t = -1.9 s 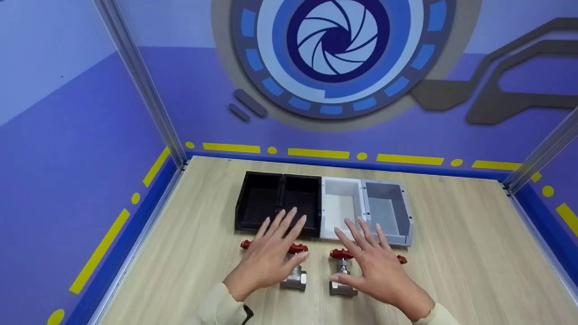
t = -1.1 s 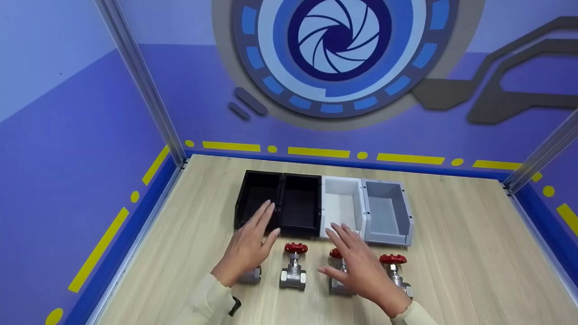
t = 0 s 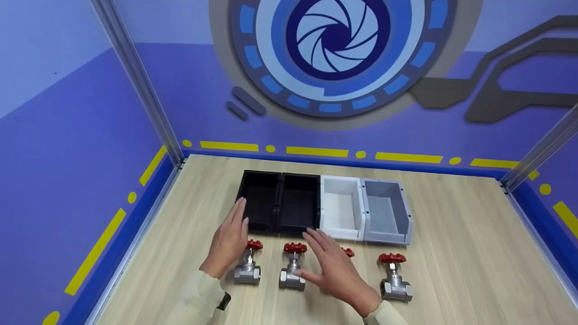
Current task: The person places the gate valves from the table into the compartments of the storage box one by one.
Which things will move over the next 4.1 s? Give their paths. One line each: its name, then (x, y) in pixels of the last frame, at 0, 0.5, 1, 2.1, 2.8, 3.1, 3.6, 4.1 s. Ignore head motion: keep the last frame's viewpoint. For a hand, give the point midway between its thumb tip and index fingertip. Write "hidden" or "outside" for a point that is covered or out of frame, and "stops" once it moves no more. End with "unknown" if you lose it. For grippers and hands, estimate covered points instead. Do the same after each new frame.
left hand: (250, 212) (243, 211) (240, 210) (241, 204) stops

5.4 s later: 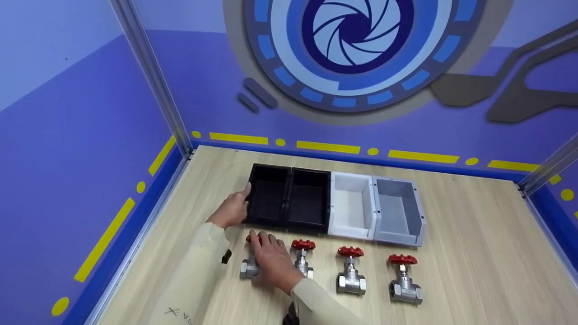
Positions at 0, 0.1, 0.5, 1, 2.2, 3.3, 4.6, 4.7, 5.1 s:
steel gate valve with red handwheel: (253, 259) (253, 259) (252, 259) (250, 260) (259, 243) (260, 236) (262, 227) stops
right hand: (257, 257) (257, 257) (259, 254) (259, 248) (261, 242) (263, 234) (265, 227) stops

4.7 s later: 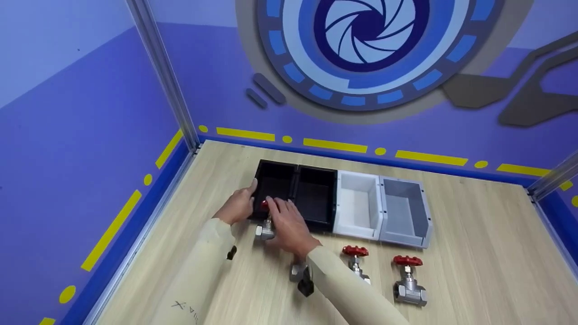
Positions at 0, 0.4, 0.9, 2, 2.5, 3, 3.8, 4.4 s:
steel gate valve with red handwheel: (267, 223) (268, 221) (269, 216) (266, 204) (267, 200) (270, 194) stops
right hand: (271, 222) (271, 220) (272, 215) (271, 203) (272, 198) (274, 194) stops

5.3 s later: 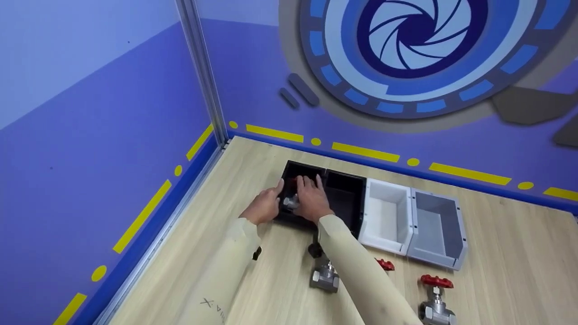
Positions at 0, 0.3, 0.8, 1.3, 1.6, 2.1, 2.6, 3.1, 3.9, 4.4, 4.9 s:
right hand: (299, 196) (300, 197) (301, 197) (297, 194) (294, 192) (295, 189) (297, 191) (299, 198) (308, 209) (314, 214) (322, 221)

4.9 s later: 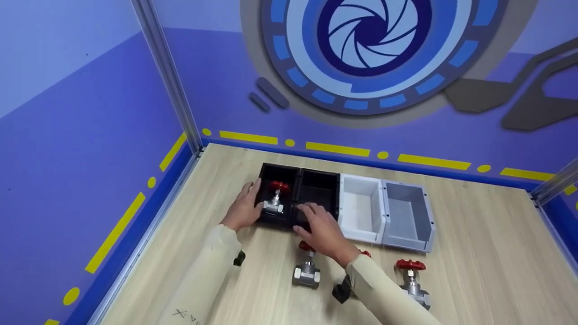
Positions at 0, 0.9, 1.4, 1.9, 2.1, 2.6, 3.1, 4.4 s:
left hand: (265, 193) (295, 200) (302, 201) stops
right hand: (299, 219) (308, 233) (308, 242) (305, 253) (306, 258) (305, 261) (303, 267) (303, 267)

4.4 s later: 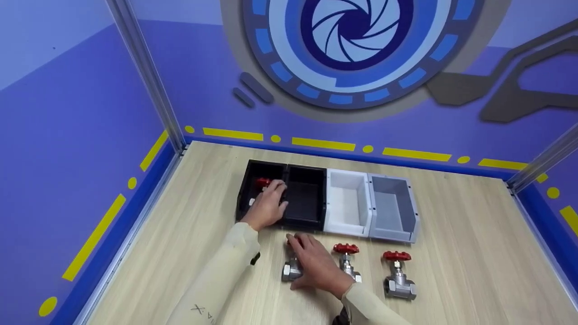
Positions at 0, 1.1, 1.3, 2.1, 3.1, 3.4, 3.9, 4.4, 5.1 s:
steel gate valve with red handwheel: (294, 262) (296, 261) (296, 261) (297, 257) (300, 248) (300, 245) (301, 238) (301, 234) (301, 228)
right hand: (292, 263) (293, 260) (294, 259) (295, 255) (297, 247) (297, 244) (297, 239) (298, 234) (298, 228)

